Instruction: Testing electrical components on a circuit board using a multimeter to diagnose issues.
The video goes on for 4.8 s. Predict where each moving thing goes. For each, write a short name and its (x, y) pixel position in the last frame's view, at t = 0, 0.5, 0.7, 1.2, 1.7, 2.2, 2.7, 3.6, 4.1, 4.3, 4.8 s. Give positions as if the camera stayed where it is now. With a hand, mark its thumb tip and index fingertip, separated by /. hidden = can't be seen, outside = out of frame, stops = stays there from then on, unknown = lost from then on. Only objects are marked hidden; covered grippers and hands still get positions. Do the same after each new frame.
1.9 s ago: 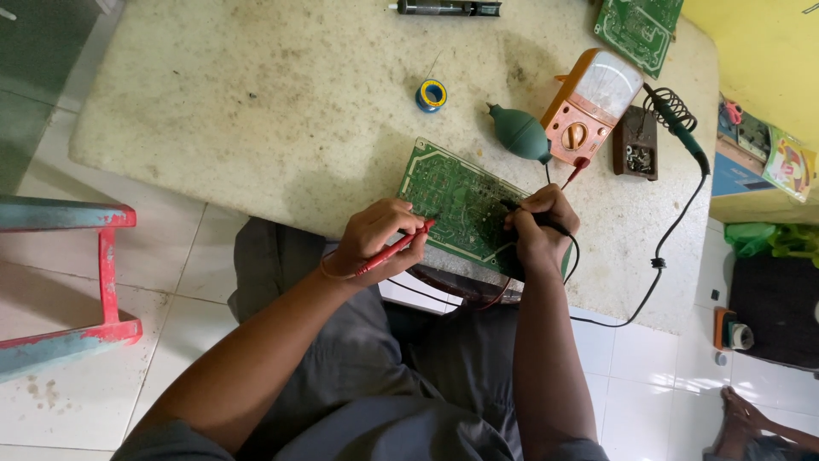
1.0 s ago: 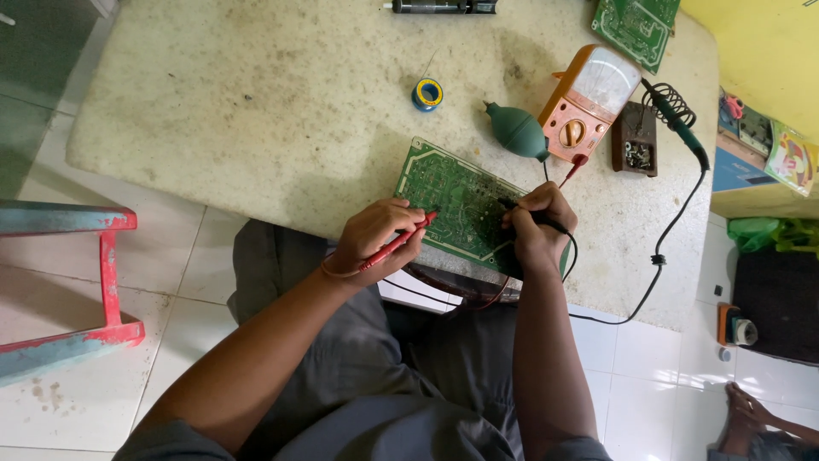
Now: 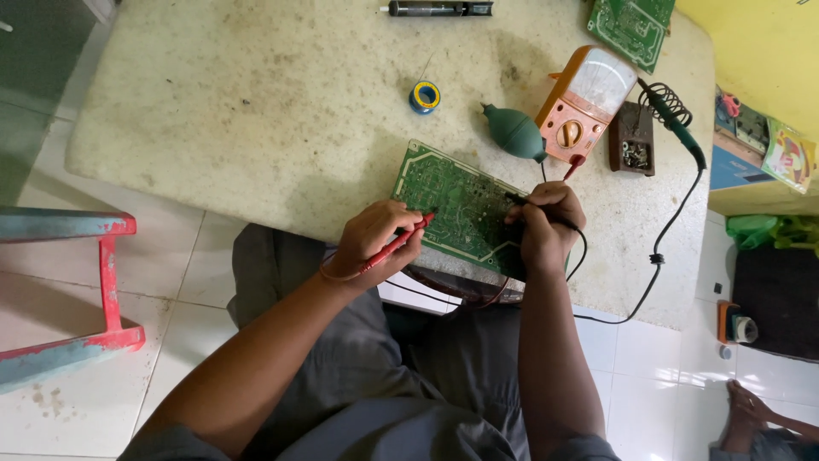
red multimeter probe: (393, 245) (394, 243) (395, 244) (394, 243) (376, 244) (374, 247) (373, 248) (379, 246) stops
black multimeter probe: (537, 209) (499, 214) stops
left hand: (421, 228)/(412, 230) (422, 227)/(411, 231) (421, 226)/(411, 231) (421, 227)/(412, 231) (415, 229)/(401, 235) (412, 232)/(399, 241) (411, 231)/(398, 241) (415, 231)/(401, 238) stops
right hand: (523, 207)/(531, 209) (484, 211)/(494, 216) stops

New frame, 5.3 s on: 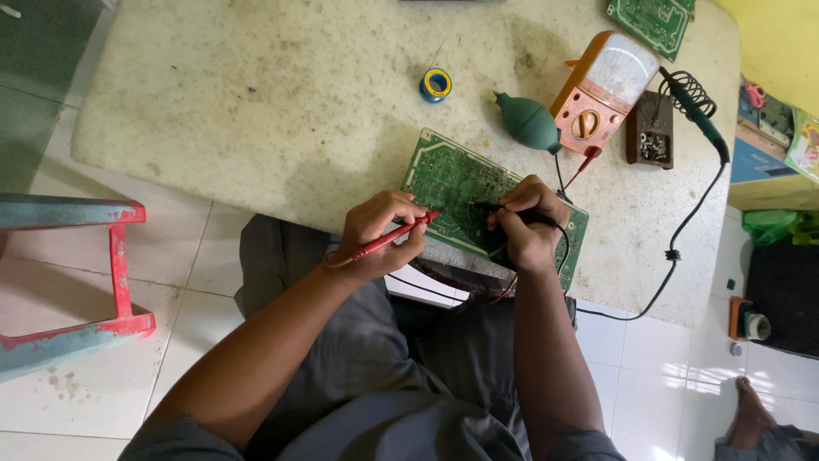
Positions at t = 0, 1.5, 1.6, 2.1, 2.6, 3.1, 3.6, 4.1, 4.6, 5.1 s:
red multimeter probe: (386, 238) (392, 239) (392, 239) (390, 242) (441, 264) (463, 217) (496, 215) (499, 214) (498, 219) (500, 222)
black multimeter probe: (513, 211) (513, 210) (513, 210) (532, 210) (560, 236) (581, 250) (573, 252) (569, 246) stops
left hand: (426, 223)/(410, 230) (430, 226)/(416, 232) (430, 226)/(416, 232) (429, 226)/(416, 232) (466, 253)/(465, 252) (495, 206)/(491, 204) (526, 209)/(524, 205) (528, 220)/(522, 215) (526, 224)/(525, 221) (525, 227)/(525, 225)
right hand: (499, 211)/(509, 215) (499, 209)/(508, 212) (498, 209)/(509, 212) (515, 211)/(529, 212) (552, 233)/(567, 243) (568, 248)/(582, 255) (560, 248)/(574, 255) (557, 242)/(568, 248) stops

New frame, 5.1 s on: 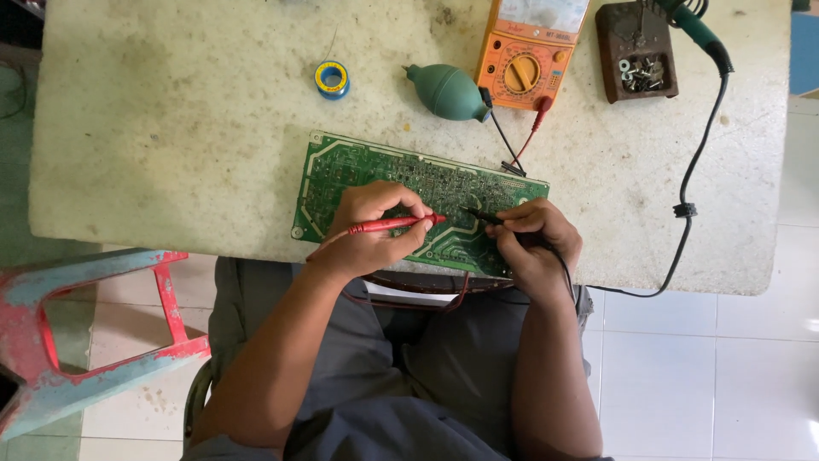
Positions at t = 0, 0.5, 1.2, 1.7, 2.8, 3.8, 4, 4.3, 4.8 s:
black multimeter probe: (511, 228) (511, 228) (512, 236) (512, 237) (512, 237) (531, 239) (526, 232) (534, 246) (524, 244)
right hand: (494, 226)/(506, 231) (497, 225)/(506, 231) (495, 233)/(507, 239) (497, 233)/(506, 238) (495, 233)/(506, 238) (511, 230)/(525, 237) (510, 227)/(514, 231) (507, 237)/(519, 246) (502, 239)/(511, 248)

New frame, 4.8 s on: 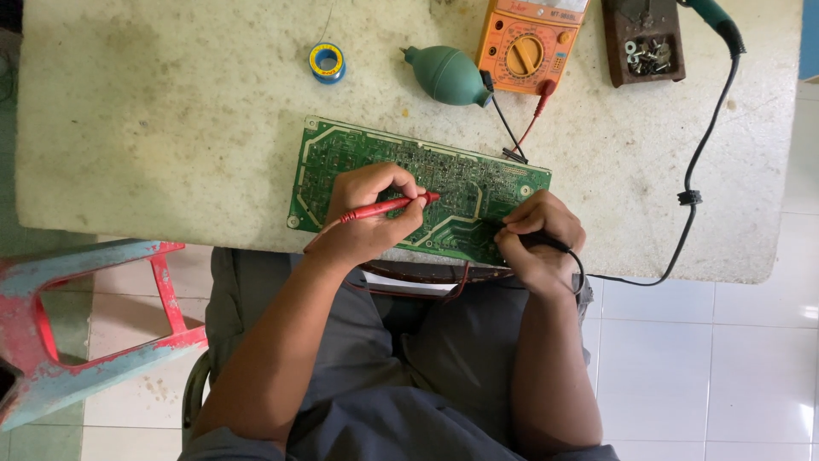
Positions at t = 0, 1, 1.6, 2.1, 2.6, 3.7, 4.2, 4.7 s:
red multimeter probe: (386, 205) (386, 205) (383, 212) (383, 212) (380, 212) (381, 211) (381, 211) (371, 228)
black multimeter probe: (526, 233) (523, 232) (523, 232) (522, 232) (522, 231) (542, 239) stops
left hand: (426, 199)/(414, 202) (425, 199)/(414, 201) (425, 210)/(412, 212) (425, 209)/(412, 213) (422, 210)/(409, 212) (421, 210)/(408, 213) (422, 209)/(409, 214) (413, 217)/(402, 226)

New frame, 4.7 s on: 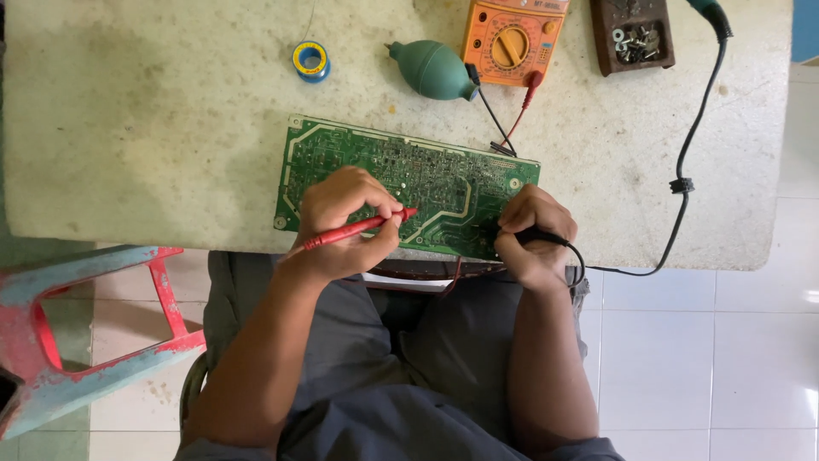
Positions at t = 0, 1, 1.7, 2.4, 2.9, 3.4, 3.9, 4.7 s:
red multimeter probe: (358, 227) (350, 220) stops
black multimeter probe: (527, 232) (527, 231) (527, 232) (528, 230) (571, 235) (569, 233) (566, 230) (561, 225)
left hand: (401, 214)/(390, 223) (389, 212)/(378, 218) stops
right hand: (504, 230)/(510, 237) (502, 228)/(510, 235) (504, 230)/(510, 235) (505, 230)/(511, 233) (547, 230)/(569, 239) (546, 232)/(564, 238) (543, 228)/(561, 234) (542, 219)/(554, 226)

